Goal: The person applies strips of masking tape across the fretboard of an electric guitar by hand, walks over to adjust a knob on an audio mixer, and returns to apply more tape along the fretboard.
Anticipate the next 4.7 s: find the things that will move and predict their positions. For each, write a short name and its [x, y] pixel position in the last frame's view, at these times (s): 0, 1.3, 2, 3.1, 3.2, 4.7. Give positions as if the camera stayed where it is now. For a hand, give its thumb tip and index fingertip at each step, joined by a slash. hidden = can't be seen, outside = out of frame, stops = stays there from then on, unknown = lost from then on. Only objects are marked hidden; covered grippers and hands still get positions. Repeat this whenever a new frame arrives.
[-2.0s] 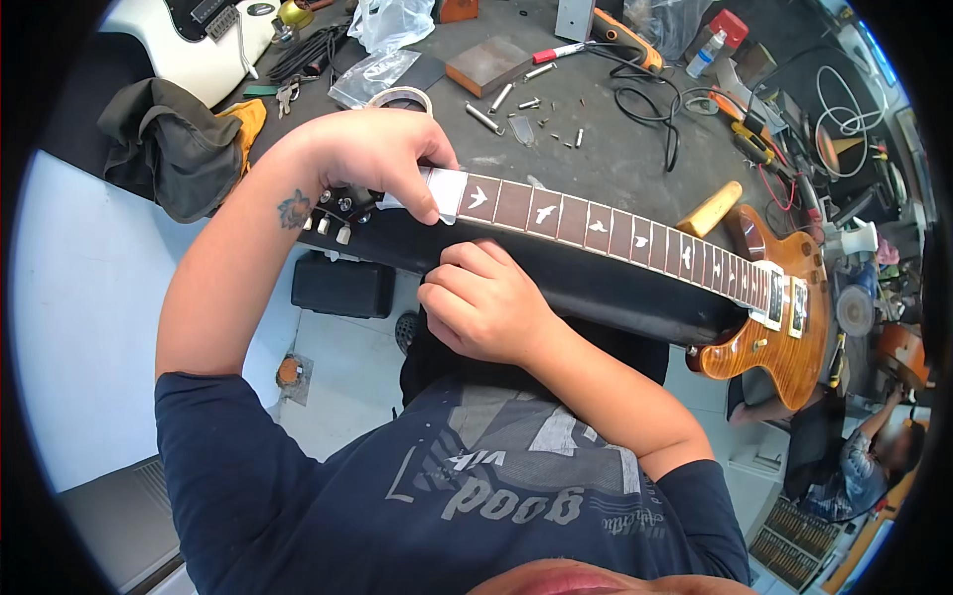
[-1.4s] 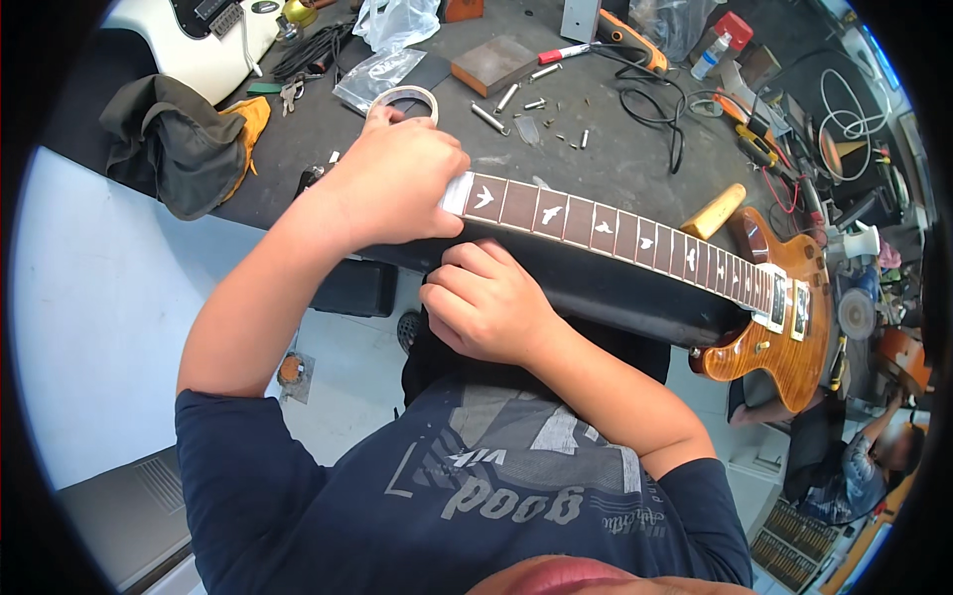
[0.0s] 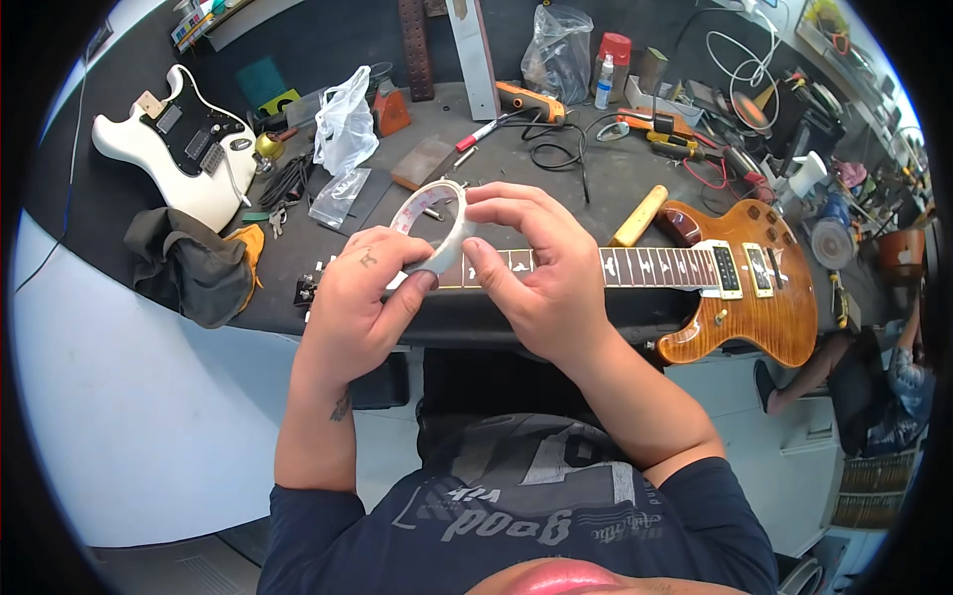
roll of masking tape: [427, 231] [420, 227] [392, 209] stops
strip of masking tape: hidden hidden [472, 247] [426, 267] stops
left hand: [427, 277]/[428, 254] [451, 258]/[442, 247] [458, 230]/[461, 227] [427, 237]/[431, 243] stops
right hand: [474, 244]/[474, 212] [464, 256]/[469, 240] [514, 231]/[479, 227] [443, 293]/[436, 283] stops

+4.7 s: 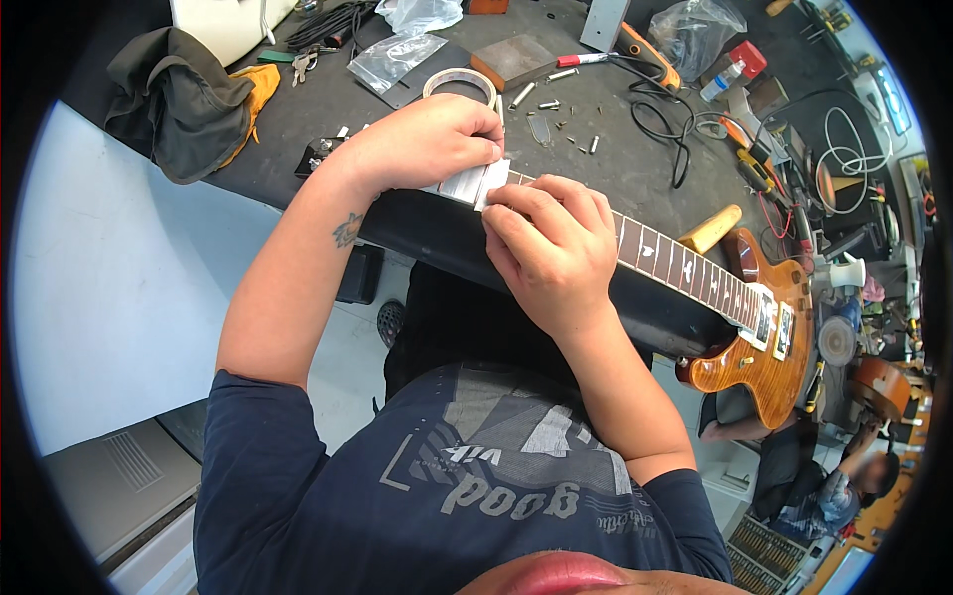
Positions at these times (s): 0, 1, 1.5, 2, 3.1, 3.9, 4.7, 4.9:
left hand: [502, 149]/[492, 155] [505, 148]/[491, 155] [504, 148]/[493, 155] [502, 150]/[492, 156] [489, 136]/[486, 124] [475, 214]/[486, 172] [470, 214]/[474, 173] [464, 211]/[465, 171]
right hand: [499, 222]/[500, 210] [492, 217]/[489, 206] [490, 212]/[492, 201] [488, 214]/[488, 201] [499, 261]/[509, 252] [477, 304]/[492, 303] [470, 302]/[481, 300] [470, 301]/[482, 300]

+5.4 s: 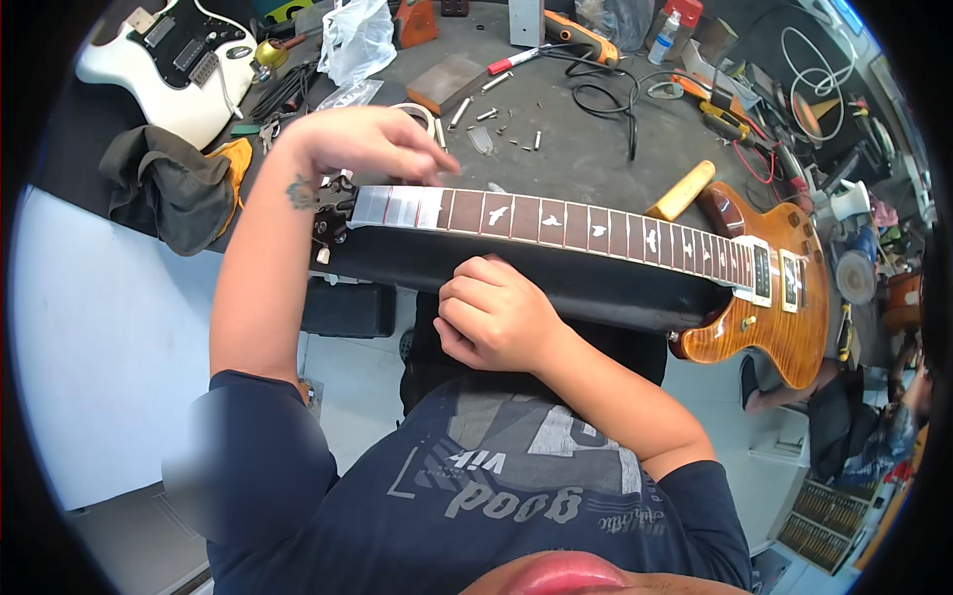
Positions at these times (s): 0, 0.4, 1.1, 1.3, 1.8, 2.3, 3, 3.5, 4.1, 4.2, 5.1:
roll of masking tape: [410, 122] [405, 124] [466, 199] [476, 211] [510, 205] [482, 181] [476, 192] [481, 195] [444, 183] [441, 173] [413, 132]
strip of masking tape: hidden hidden hidden hidden hidden hidden hidden hidden [517, 231] [520, 217] [547, 203]
left hand: [435, 158]/[441, 166] [381, 144]/[386, 129] [423, 260]/[442, 247] [422, 263]/[441, 247] [464, 257]/[497, 219] [472, 254]/[501, 223] [475, 276]/[508, 235] [477, 268]/[507, 230] [459, 222]/[462, 207] [458, 217]/[461, 202] [417, 122]/[421, 107]
right hand: [445, 315]/[456, 312] [444, 316]/[451, 312] [528, 196]/[524, 154] [534, 200]/[533, 161] [541, 175]/[545, 173] [536, 232]/[546, 208] [532, 234]/[560, 219] [544, 232]/[569, 215] [557, 240]/[567, 227] [572, 230]/[586, 200] [585, 204]/[546, 165]

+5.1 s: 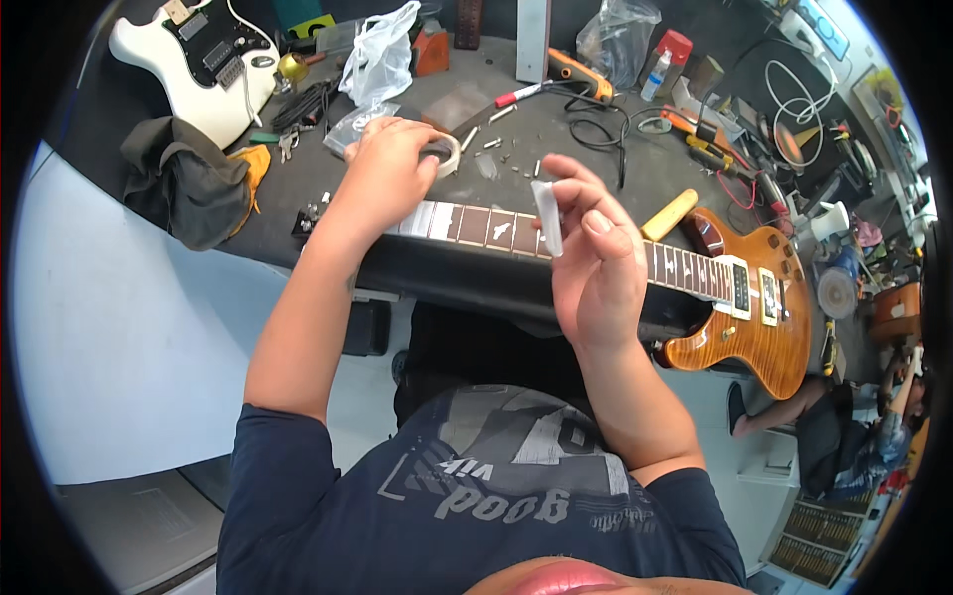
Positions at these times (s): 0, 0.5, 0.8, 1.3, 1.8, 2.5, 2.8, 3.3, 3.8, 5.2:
strip of masking tape: [548, 217] [508, 214] [450, 220] [453, 228] [464, 230] [463, 232] [463, 229] stops
left hand: [435, 146]/[439, 132] [492, 181]/[490, 193] [456, 185]/[452, 196] [465, 198]/[453, 201] [467, 198]/[456, 202] [467, 201]/[455, 203] [467, 202]/[453, 202] [470, 201]/[452, 201] [471, 200]/[455, 200] [460, 202]/[448, 205]
right hand: [580, 217]/[548, 187] [551, 228]/[514, 192] [484, 256]/[479, 221] [463, 255]/[460, 244] [473, 255]/[468, 242] [470, 257]/[467, 243] [469, 253]/[464, 237] stops

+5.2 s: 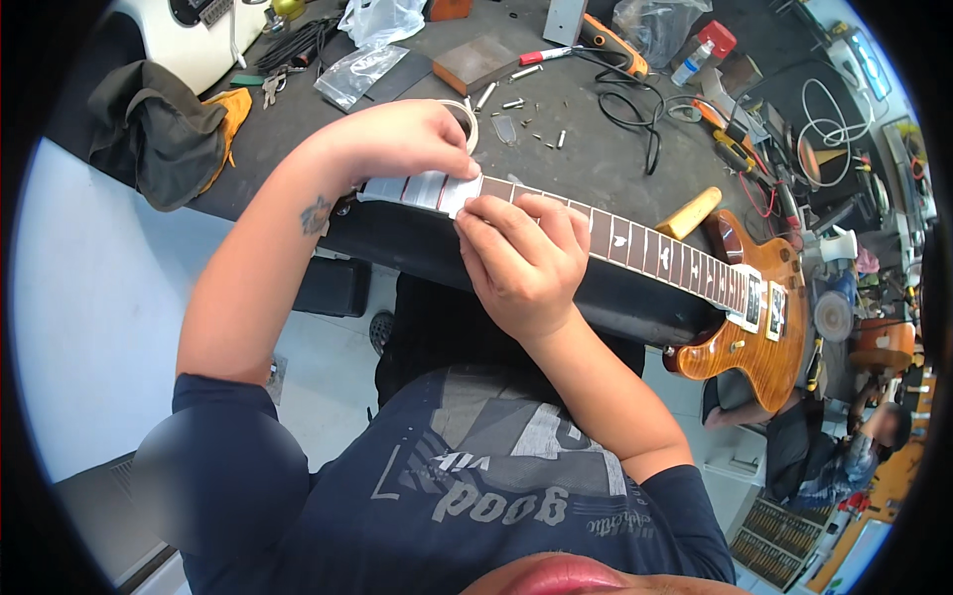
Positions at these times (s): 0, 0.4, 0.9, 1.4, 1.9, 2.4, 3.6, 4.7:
roll of masking tape: [448, 126] [448, 126] [448, 126] [448, 126] [448, 126] [448, 126] [448, 126] [544, 214]
left hand: [470, 166]/[453, 167] [466, 179]/[473, 169] [475, 168]/[436, 183] [454, 227]/[446, 187] [450, 210]/[481, 159] [451, 218]/[458, 180] [437, 203]/[439, 165] [500, 258]/[514, 226]
right hand: [472, 226]/[469, 213] [469, 224]/[466, 215] [472, 230]/[469, 215] [478, 315]/[485, 312] [466, 303]/[475, 300] [463, 300]/[471, 299] [458, 293]/[469, 292] [602, 270]/[629, 246]

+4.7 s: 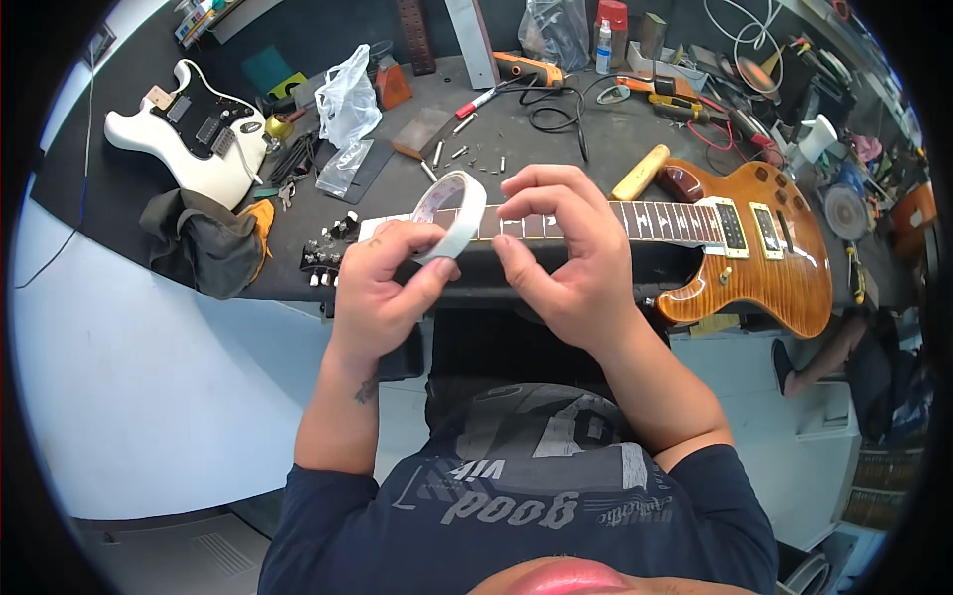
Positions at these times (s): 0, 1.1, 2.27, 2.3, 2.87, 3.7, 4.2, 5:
roll of masking tape: [447, 217] [456, 268] [422, 236] [423, 233] [432, 226] [367, 196] stops
strip of masking tape: hidden hidden [485, 259] [483, 254] [482, 241] [481, 224] [474, 205] [453, 220]
left hand: [440, 261]/[445, 236] [478, 308]/[486, 268] [445, 268]/[446, 257] [443, 265]/[445, 252] [451, 257]/[453, 248] [461, 193]/[465, 199] [456, 190]/[466, 195] [446, 195]/[451, 192]
right hand: [504, 241]/[511, 214] [499, 272]/[505, 263] [528, 249]/[533, 237] [529, 243]/[535, 228] [459, 252]/[465, 238] [527, 207]/[481, 196] [514, 199]/[481, 192] [456, 247]/[446, 239]

